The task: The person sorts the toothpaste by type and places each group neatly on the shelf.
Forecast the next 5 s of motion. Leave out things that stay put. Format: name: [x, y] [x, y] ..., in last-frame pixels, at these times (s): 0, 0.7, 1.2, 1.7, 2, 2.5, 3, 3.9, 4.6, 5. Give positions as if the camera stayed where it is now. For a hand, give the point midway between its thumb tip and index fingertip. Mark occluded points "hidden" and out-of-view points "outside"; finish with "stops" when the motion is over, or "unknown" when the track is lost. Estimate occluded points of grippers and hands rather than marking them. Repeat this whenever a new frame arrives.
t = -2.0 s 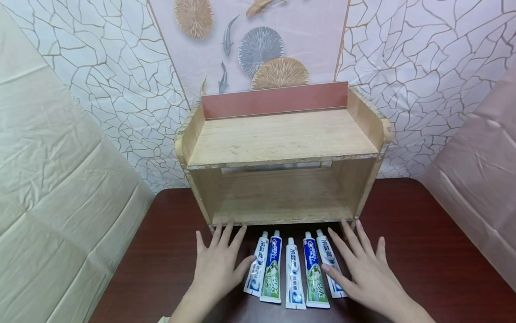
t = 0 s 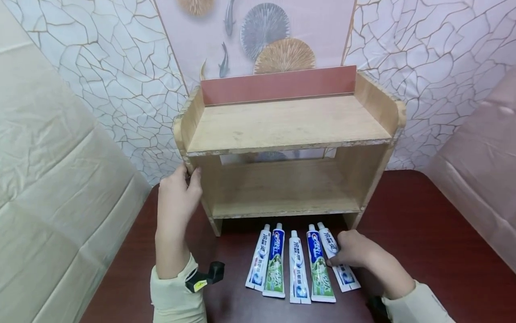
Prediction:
white toothpaste tube: [337, 257] [335, 259] [336, 260] [335, 258] [336, 258] [335, 258] [333, 252] [326, 238] [319, 210] [315, 209]
right hand: [337, 258] [335, 260] [335, 260] [335, 261] [336, 260] [336, 260] [335, 254] [332, 239] [325, 215] [321, 213]

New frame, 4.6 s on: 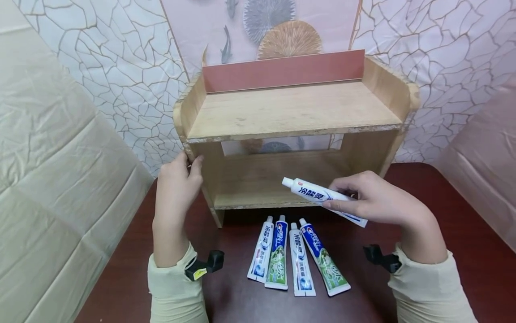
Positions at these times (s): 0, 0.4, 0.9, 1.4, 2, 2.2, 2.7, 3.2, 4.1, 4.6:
white toothpaste tube: [325, 199] [320, 198] [314, 191] [313, 182] [314, 170] [314, 170] [321, 167] stops
right hand: [331, 206] [327, 204] [322, 198] [321, 189] [321, 176] [320, 175] [324, 167] [323, 167] [325, 169] [326, 171]

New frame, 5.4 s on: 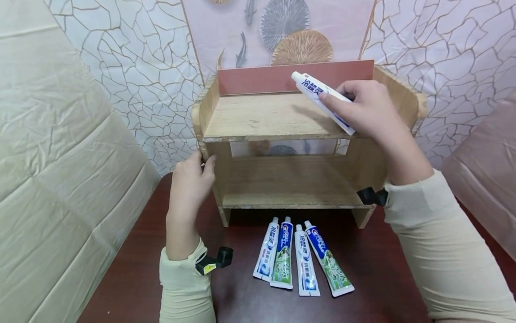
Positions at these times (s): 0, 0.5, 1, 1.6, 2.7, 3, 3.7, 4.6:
white toothpaste tube: [324, 100] [322, 98] [323, 100] [323, 100] [320, 106] stops
right hand: [331, 103] [325, 99] [326, 100] [327, 101] [326, 101] [325, 101] [324, 110] [332, 102]

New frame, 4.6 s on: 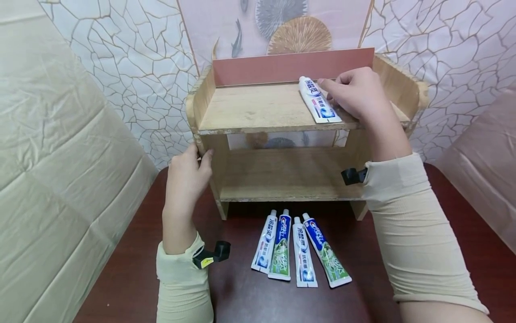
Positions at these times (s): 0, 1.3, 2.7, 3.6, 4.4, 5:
right hand: [330, 93] [365, 162] [303, 220] [298, 222] stops

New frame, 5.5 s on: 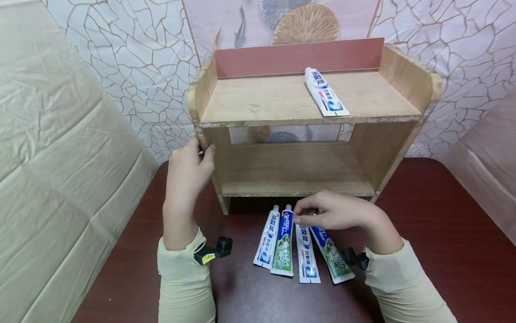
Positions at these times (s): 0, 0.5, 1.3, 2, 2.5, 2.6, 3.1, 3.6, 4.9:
right hand: [300, 221] [299, 222] [297, 223] [297, 222] [298, 220] [298, 219] [300, 215] [320, 231] [323, 235]

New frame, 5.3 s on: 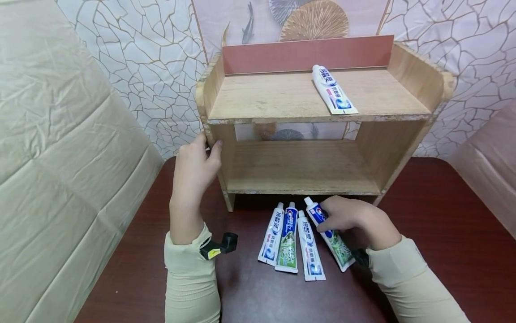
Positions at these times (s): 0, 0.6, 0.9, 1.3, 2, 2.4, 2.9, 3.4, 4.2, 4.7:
blue and green Crest toothpaste tube: [329, 233] [321, 208] [312, 186] [309, 165] [311, 166] [310, 166] [310, 165] [310, 166] [310, 165] [307, 168]
right hand: [324, 225] [316, 198] [310, 179] [305, 156] [306, 155] [306, 155] [307, 156] stops

